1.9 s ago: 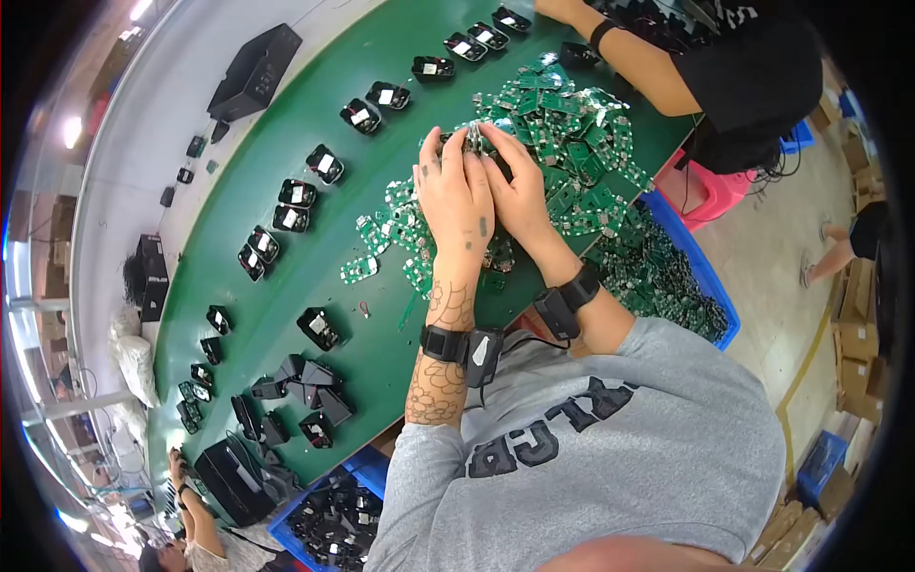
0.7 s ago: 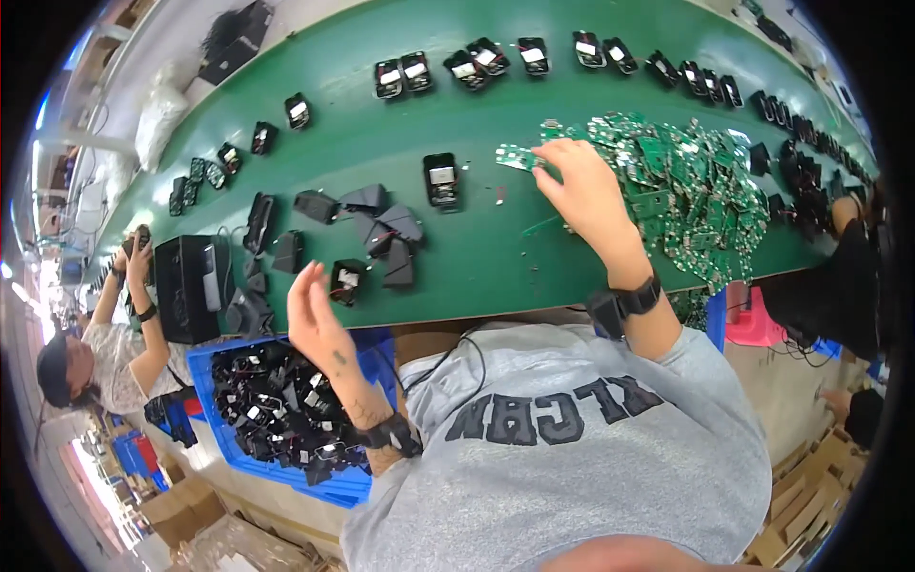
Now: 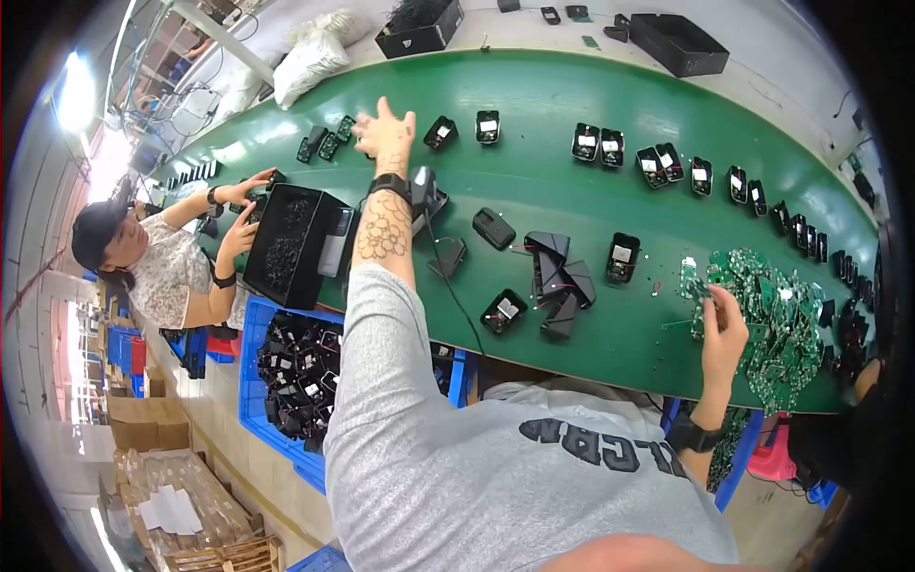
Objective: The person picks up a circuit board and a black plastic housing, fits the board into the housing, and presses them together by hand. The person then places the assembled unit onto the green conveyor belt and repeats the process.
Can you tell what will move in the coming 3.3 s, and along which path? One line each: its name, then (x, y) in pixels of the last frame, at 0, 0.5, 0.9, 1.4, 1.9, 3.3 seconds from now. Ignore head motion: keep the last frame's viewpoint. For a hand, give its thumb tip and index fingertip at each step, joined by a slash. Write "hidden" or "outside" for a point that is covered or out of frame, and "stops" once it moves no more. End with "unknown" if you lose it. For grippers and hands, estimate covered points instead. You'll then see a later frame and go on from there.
green circuit board: (695, 292) (633, 309) (625, 316) (628, 318) (638, 311) (650, 300)
small bunch of black housings: (440, 133) (437, 133) (473, 128) (487, 141) (305, 309) hidden
left hand: (408, 113)/(380, 103) (440, 120)/(409, 108) (496, 127)/(454, 104) (496, 152)/(478, 132) (319, 306)/(296, 298) (240, 263)/(231, 265)
right hand: (706, 303)/(712, 286) (651, 315)/(649, 300) (640, 320)/(636, 307) (644, 320)/(639, 308) (651, 316)/(648, 297) (673, 304)/(671, 285)

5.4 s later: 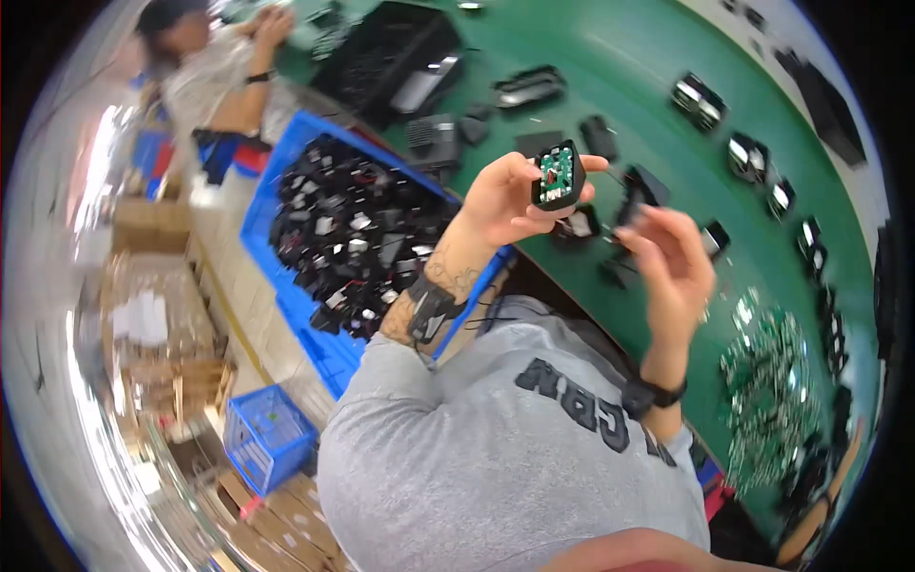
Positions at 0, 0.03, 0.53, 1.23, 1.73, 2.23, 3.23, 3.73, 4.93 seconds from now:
black housing with circuit board: (558, 176) (535, 166) (449, 159) (469, 167) (490, 165) (488, 169) (497, 134) (568, 23) (553, 12)
left hand: (538, 171)/(599, 166) (519, 163)/(585, 157) (443, 162)/(506, 138) (474, 173)/(519, 140) (486, 164)/(510, 141) (489, 165)/(506, 145) (494, 143)/(503, 122) (559, 37)/(572, 24) (334, 56)/(335, 62)
right hand: (636, 240)/(641, 208) (655, 242)/(656, 214) unknown

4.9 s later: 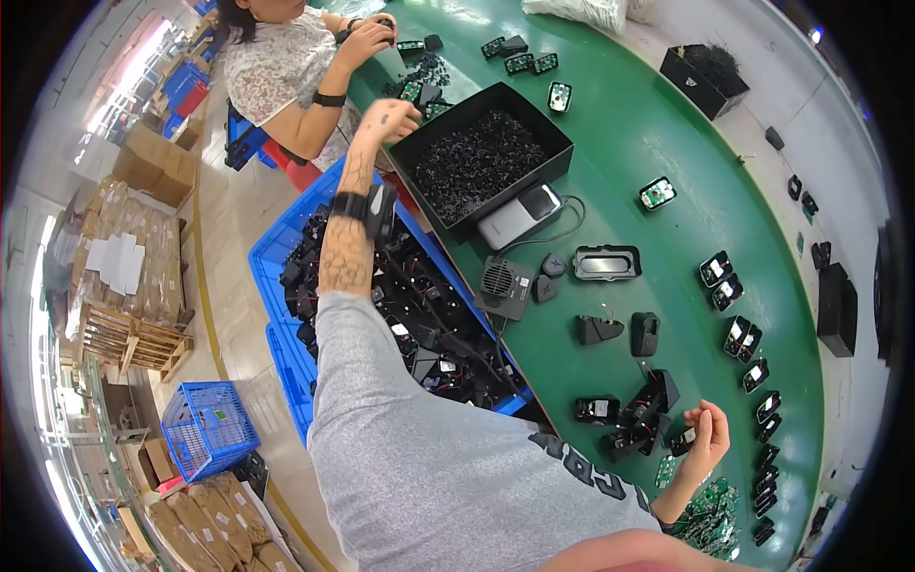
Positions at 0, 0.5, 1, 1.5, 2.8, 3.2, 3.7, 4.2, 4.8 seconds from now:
black housing with circuit board: hidden (445, 99) (455, 73) (669, 319) (704, 383) (701, 391) (693, 400) (685, 423) (665, 191)
left hand: (412, 110)/(410, 114) (450, 109)/(441, 93) (455, 73)/(452, 56) (635, 288)/(655, 255) (681, 410)/(704, 346) (677, 417)/(701, 381) (668, 426)/(696, 385) (647, 433)/(698, 413) (651, 170)/(670, 176)

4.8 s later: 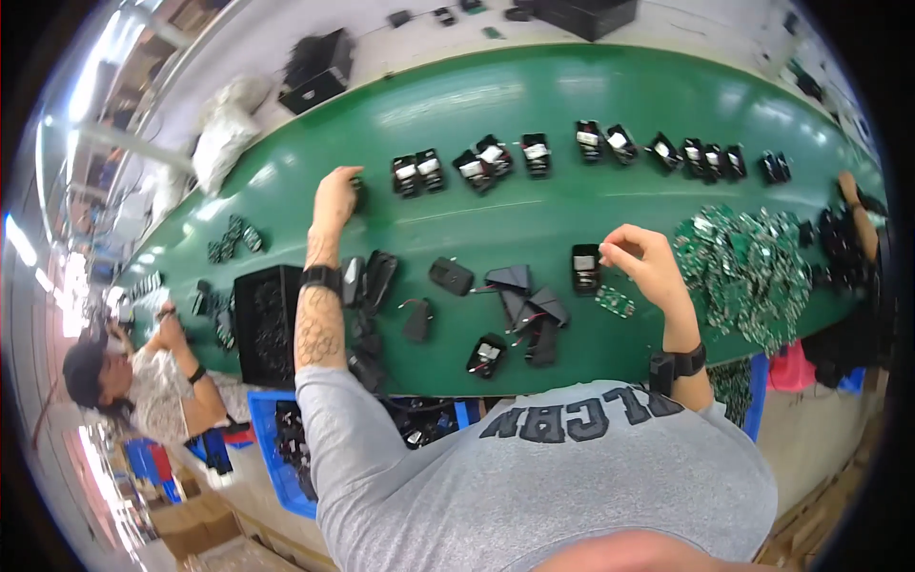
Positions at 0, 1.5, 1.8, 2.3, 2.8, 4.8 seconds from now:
large bunch of black housings: (483, 163) (545, 129) (543, 122) (315, 478) hidden hidden
left hand: (346, 188)/(360, 169) (551, 124)/(537, 118) (549, 115)/(535, 105) (337, 472)/(317, 465) (373, 468)/(350, 477) (238, 326)/(226, 323)
right hand: (605, 249)/(607, 253) (558, 119)/(559, 110) (557, 105)/(551, 91) (335, 464)/(312, 450) (390, 434)/(382, 430) (603, 170)/(591, 165)

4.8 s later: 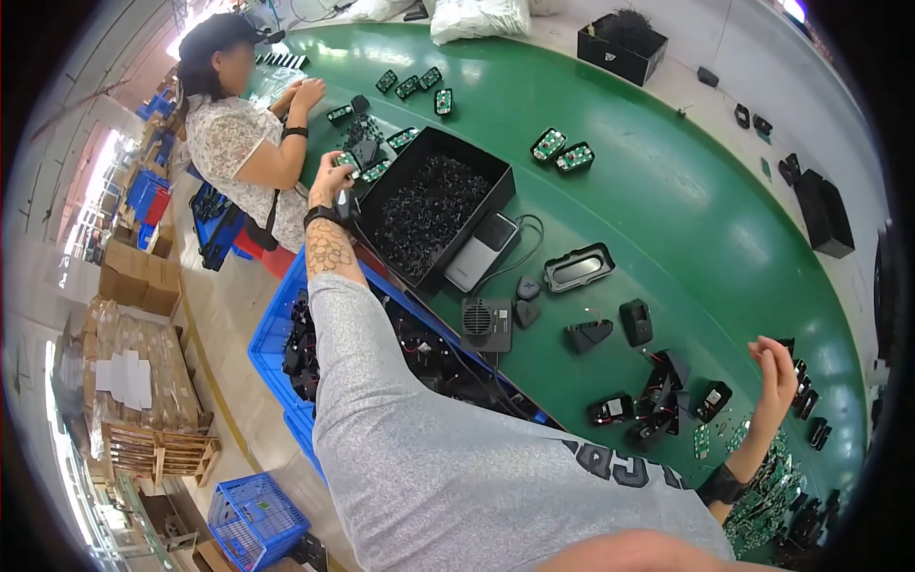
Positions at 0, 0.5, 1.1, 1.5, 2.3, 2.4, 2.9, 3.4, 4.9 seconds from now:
black housing with circuit board: (346, 164) (460, 166) (627, 245) (742, 322) (795, 369) (797, 371) (789, 374) (798, 371) (759, 316)
left hand: (354, 164)/(341, 151) (461, 168)/(455, 134) (591, 250)/(598, 187) (669, 314)/(677, 240) (735, 367)/(740, 315) (739, 371)/(743, 318) (735, 387)/(756, 334) (743, 372)/(747, 319) (714, 293)/(716, 276)
right hand: (773, 353)/(768, 341) (726, 329)/(717, 321) (735, 349)/(725, 339) (732, 341)/(733, 322) (751, 395)/(765, 392) (755, 398)/(771, 391) (736, 381)/(735, 384) (741, 377)/(747, 370) (773, 378)/(777, 360)

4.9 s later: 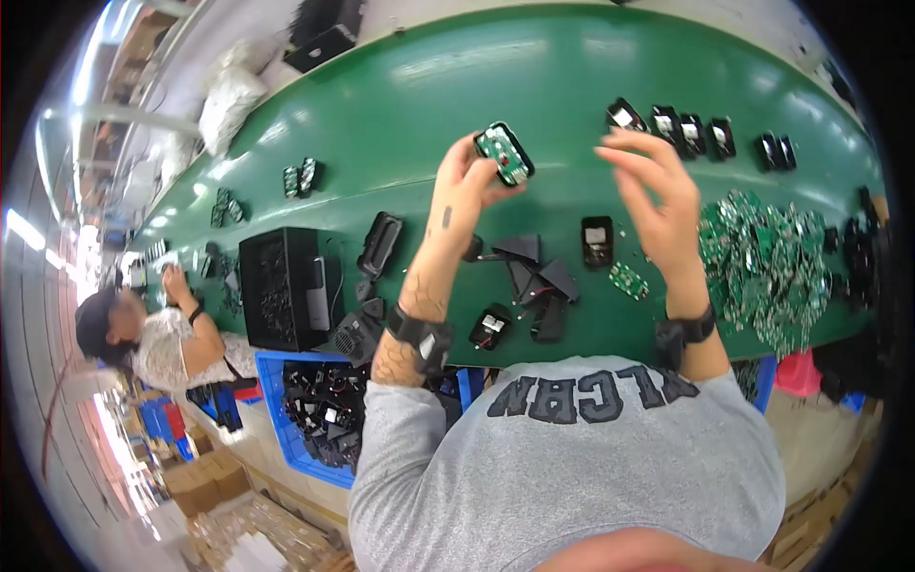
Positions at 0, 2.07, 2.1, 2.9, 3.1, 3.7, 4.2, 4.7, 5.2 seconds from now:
black housing with circuit board: (503, 154) (363, 150) stops
black housing with circuit board: hidden (385, 261) (394, 260) (475, 240) (467, 227) (506, 227) (521, 237) (507, 221) (450, 155)
left hand: (492, 156)/(495, 133) (347, 254)/(406, 234) (354, 253)/(415, 226) (459, 245)/(475, 197) (442, 233)/(463, 198) (476, 216)/(520, 203) (484, 211)/(537, 226) (482, 206)/(516, 201) (436, 157)/(438, 141)
right hand: (628, 176)/(610, 156) (477, 255)/(460, 244) (480, 254)/(463, 243) (502, 249)/(501, 238) (505, 262)/(491, 249) (528, 245)/(523, 232) (540, 251)/(534, 242) (564, 249)/(524, 233) (641, 229)/(622, 223)

